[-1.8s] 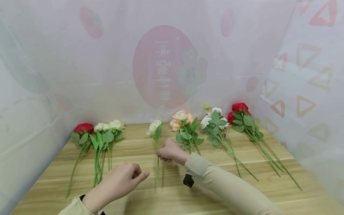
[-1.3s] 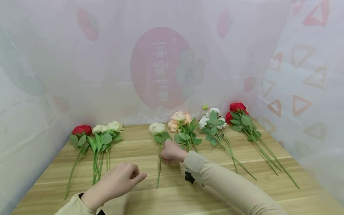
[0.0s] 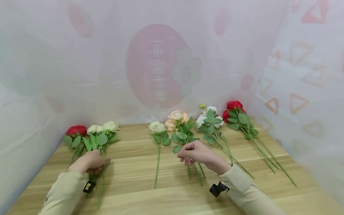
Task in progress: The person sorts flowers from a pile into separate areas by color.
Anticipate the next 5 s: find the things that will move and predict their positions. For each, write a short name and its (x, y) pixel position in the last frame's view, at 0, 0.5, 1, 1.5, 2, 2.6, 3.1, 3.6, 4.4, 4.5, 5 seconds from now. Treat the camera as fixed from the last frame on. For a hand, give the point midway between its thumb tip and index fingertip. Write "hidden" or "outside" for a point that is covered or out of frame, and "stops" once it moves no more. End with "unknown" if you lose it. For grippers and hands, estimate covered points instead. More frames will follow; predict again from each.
cream rose: (104, 149) (105, 150) (105, 149) (111, 145) (128, 133) (149, 139) (152, 140) (158, 144) (149, 150) stops
left hand: (102, 163) (102, 163) (102, 160) (107, 154) (131, 148) (152, 161) (150, 156) (134, 156) (131, 164) (131, 164) (122, 164)
right hand: (174, 155) (174, 155) (174, 156) (173, 158) (170, 161) (158, 178) (155, 175) (160, 161) (160, 165) (159, 165) (157, 166)

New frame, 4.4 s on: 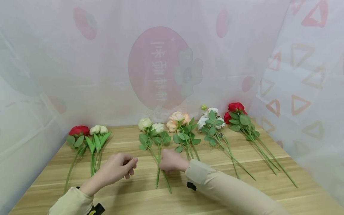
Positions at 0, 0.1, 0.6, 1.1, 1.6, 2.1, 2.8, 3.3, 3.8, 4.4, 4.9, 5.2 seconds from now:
white tulip: hidden hidden hidden hidden (95, 150) (95, 151) (95, 150) (102, 145) (127, 141) (135, 139) (132, 138) (128, 139)
left hand: (134, 163) (133, 163) (125, 164) (94, 154) (88, 157) (88, 161) (87, 157) (96, 154) (125, 150) (135, 146) (117, 137) (98, 140)
right hand: (162, 165) (161, 165) (159, 166) (174, 165) (177, 165) (179, 163) (178, 165) (178, 165) (168, 169) (131, 173) (128, 164) (126, 161)

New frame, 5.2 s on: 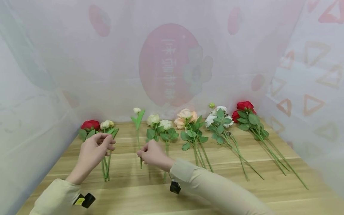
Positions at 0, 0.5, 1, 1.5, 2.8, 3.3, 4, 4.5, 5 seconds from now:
white tulip: (138, 135) (138, 141) stops
white tulip: (105, 145) (105, 145) (105, 145) (105, 145) (104, 147) (104, 147) (124, 142) (159, 141) (160, 138)
left hand: (110, 135) (111, 142) (112, 143) (106, 146) (98, 159) (99, 156) (119, 151) (155, 152) (158, 150)
right hand: (135, 156) (133, 157) (137, 152) (161, 148) (167, 149) (166, 150) (165, 152) (163, 154) (157, 163)

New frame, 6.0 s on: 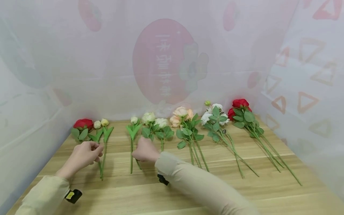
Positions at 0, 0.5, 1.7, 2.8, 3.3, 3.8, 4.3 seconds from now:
white tulip: (133, 140) (132, 139) (130, 147) stops
yellow tulip: (105, 145) (105, 145) (110, 143) (107, 137) (137, 124) (164, 133) (164, 137)
left hand: (100, 149) (96, 154) (101, 157) (101, 143) (135, 137) (161, 151) (146, 156)
right hand: (135, 153) (127, 154) (172, 155) (170, 156) (164, 146) (161, 143) (158, 144)

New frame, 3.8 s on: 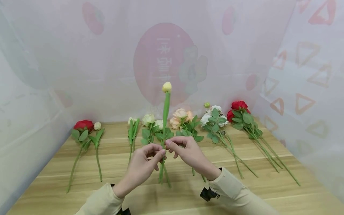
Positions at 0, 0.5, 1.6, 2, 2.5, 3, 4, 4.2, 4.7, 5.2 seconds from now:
yellow tulip: (164, 131) (165, 136) (135, 137) (132, 140) stops
white tulip: (97, 149) (97, 149) (97, 149) (97, 149) (97, 149) (97, 149) (97, 149) (97, 149) (100, 144) (105, 144)
left hand: (161, 151) (146, 157) (93, 150) (92, 152) (93, 154) (93, 156) (96, 164) (97, 165) (96, 165) (95, 163)
right hand: (161, 143) (158, 145) (133, 144) (130, 150) (134, 146) (157, 141) (165, 144) stops

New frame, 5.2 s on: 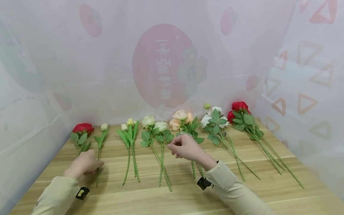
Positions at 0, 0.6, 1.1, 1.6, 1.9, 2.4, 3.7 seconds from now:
white tulip: (99, 151) (101, 135) (137, 126) (156, 139) (152, 138) (132, 143) (129, 149)
left hand: (94, 166) (89, 151) (130, 149) (150, 163) (137, 157) (97, 141) (102, 146)
right hand: (164, 148) (163, 149) (155, 148) (149, 153) (146, 155) (134, 152) (129, 160)

